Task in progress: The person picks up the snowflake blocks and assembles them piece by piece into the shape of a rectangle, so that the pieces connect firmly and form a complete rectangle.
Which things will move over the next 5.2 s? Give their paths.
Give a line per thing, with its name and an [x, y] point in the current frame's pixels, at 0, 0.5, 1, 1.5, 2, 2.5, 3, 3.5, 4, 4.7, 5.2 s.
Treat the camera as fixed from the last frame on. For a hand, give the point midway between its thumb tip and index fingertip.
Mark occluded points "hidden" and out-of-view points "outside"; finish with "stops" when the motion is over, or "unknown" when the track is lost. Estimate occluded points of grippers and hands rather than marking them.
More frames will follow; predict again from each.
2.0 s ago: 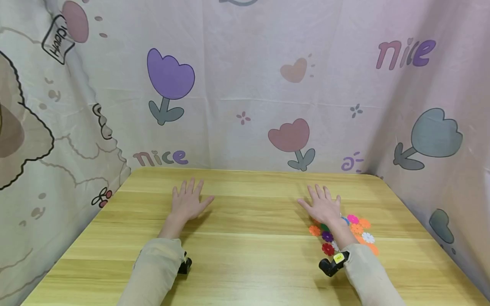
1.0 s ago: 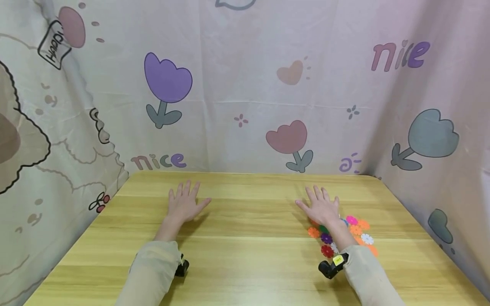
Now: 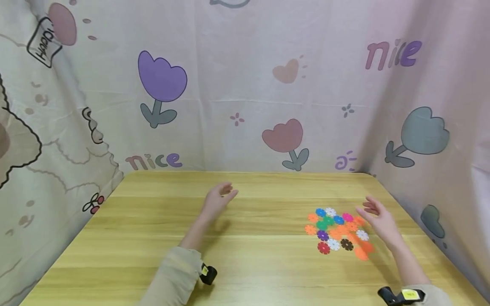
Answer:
orange snowflake block: [311, 229] [311, 229] [311, 229] [312, 229] [311, 230] [306, 229] [300, 226] [285, 218] [265, 217] [254, 217] [256, 219]
white snowflake block: [363, 235] [363, 235] [362, 234] [361, 234] [361, 235] [365, 236] [353, 224] [319, 214] [292, 213] [269, 215] [268, 216]
left hand: [230, 188] [273, 208] [299, 221] [308, 228] [307, 235] [301, 230] [297, 226] [282, 218] [260, 216] [252, 217] [253, 217]
right hand: [360, 205] [364, 232] [359, 237] [359, 239] [360, 240] [363, 238] [351, 227] [316, 215] [289, 214] [265, 217] [264, 218]

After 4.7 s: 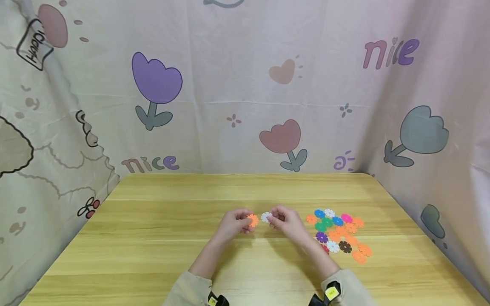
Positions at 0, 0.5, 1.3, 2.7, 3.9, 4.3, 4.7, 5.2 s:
white snowflake block: [266, 218] [265, 219] [263, 220] [262, 221] [256, 218] stops
right hand: [263, 220] [262, 221] [259, 223] [259, 224] [276, 212] [305, 210] [308, 218] [306, 222]

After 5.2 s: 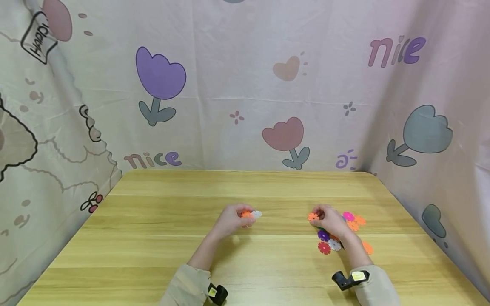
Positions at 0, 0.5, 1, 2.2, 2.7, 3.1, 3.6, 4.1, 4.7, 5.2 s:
orange snowflake block: [313, 217] [299, 216] [277, 220] [268, 219] stops
right hand: [308, 220] [293, 217] [272, 219] [263, 220] stops

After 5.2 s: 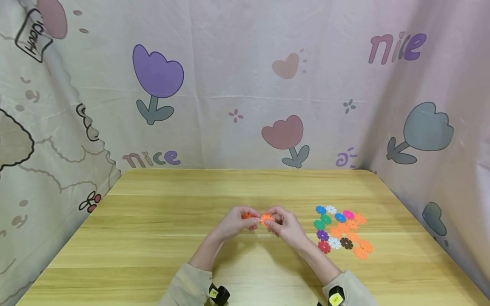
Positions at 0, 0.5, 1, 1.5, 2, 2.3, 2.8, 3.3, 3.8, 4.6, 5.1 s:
white snowflake block: [256, 219] [255, 218] [255, 219] [257, 219] [256, 216] [254, 219] [252, 220] [248, 217] stops
orange snowflake block: [266, 220] [268, 217] [265, 218] [263, 219] [265, 216] [263, 219] [262, 219] [258, 216] stops
green snowflake block: [319, 224] [319, 224] [319, 224] [319, 224] [319, 224] [319, 224] [319, 224] [319, 224] [319, 224] [321, 223] [301, 216]
right hand: [260, 221] [260, 218] [258, 220] [258, 221] [261, 216] [261, 219] [262, 221] [296, 213] [315, 220] [317, 226] [295, 219]

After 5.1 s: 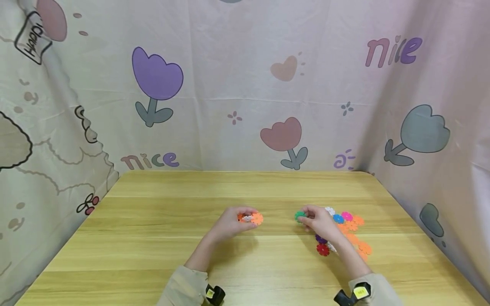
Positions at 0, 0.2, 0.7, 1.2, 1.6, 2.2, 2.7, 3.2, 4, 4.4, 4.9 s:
green snowflake block: [300, 217] [288, 216] [270, 218] [268, 219] [267, 217] [266, 217] [265, 218] [263, 221] [261, 220] stops
right hand: [294, 220] [283, 219] [266, 221] [262, 222] [263, 220] [262, 222] [261, 224] [259, 226] [266, 220] [293, 205] [317, 204]

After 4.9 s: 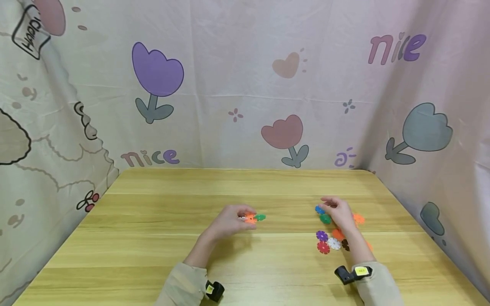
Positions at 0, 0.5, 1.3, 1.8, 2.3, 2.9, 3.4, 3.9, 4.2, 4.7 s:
blue snowflake block: [319, 209] [320, 209] [308, 210] [287, 216] [273, 217] [270, 218] [269, 219] [267, 219] [264, 223] [262, 223]
right hand: [317, 203] [317, 211] [304, 212] [281, 218] [268, 217] [265, 218] [264, 219] [263, 220] [260, 223] [259, 224]

